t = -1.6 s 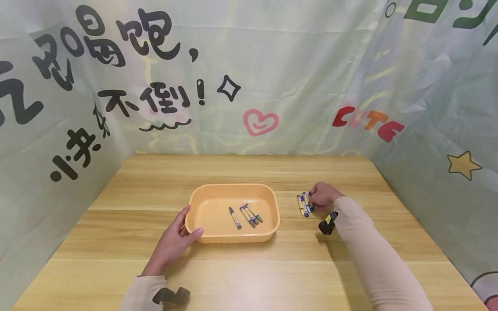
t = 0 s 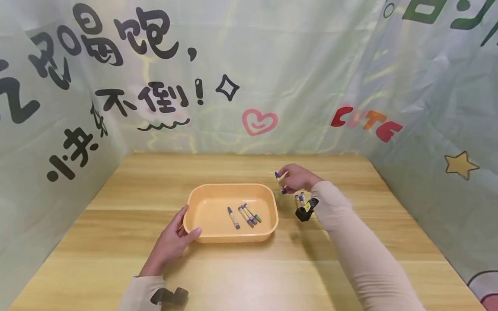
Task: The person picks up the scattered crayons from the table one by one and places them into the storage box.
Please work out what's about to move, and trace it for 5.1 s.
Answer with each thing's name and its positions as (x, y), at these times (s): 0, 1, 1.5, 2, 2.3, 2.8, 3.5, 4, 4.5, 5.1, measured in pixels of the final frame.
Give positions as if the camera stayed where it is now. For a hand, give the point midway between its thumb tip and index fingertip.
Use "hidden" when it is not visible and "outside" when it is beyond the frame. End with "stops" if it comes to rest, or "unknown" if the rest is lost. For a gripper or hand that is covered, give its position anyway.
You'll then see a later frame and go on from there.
dark violet-blue crayon: (281, 182) (252, 194) (245, 205) (240, 216) stops
right hand: (282, 181) (253, 194) (247, 207) (244, 212) (246, 206) (262, 186) (303, 193) (310, 200) (311, 201) (305, 192)

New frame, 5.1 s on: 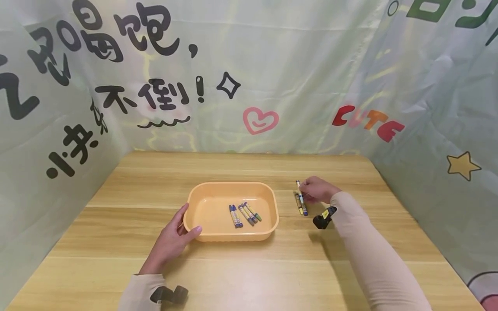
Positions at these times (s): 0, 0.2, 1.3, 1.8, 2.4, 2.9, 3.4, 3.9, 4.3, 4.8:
light blue crayon: (300, 192) (295, 190) (256, 190) (245, 201) (244, 211) stops
right hand: (306, 191) (299, 188) (258, 186) (246, 199) (246, 210) (246, 199) (270, 184) (301, 195) (308, 204) (306, 206)

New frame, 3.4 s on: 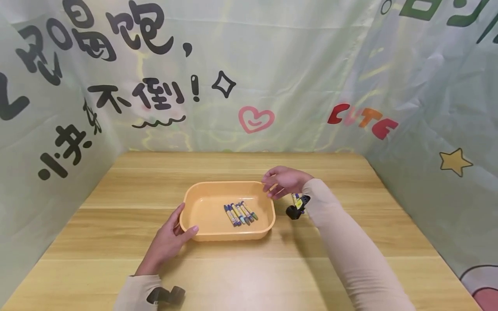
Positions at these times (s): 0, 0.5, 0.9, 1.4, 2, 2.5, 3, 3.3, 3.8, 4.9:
blue crayon: (299, 204) (299, 204) (299, 204) (299, 203) (297, 196) (289, 186) (274, 180) (262, 182) (241, 193) (222, 214)
right hand: (267, 183) (297, 193) (304, 202) (302, 204) (305, 196) (292, 186) (275, 178) (264, 181) (242, 192) (228, 206)

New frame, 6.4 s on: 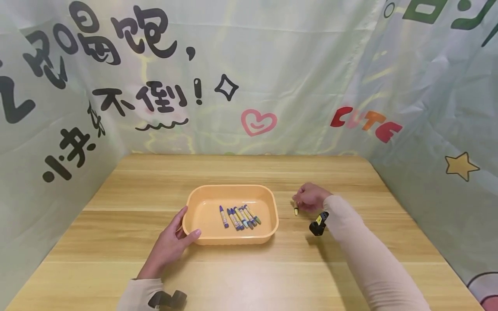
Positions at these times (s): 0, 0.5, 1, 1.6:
yellow crayon: (296, 206) (296, 205) (290, 197) (278, 188)
right hand: (300, 201) (301, 204) (292, 195) (279, 184)

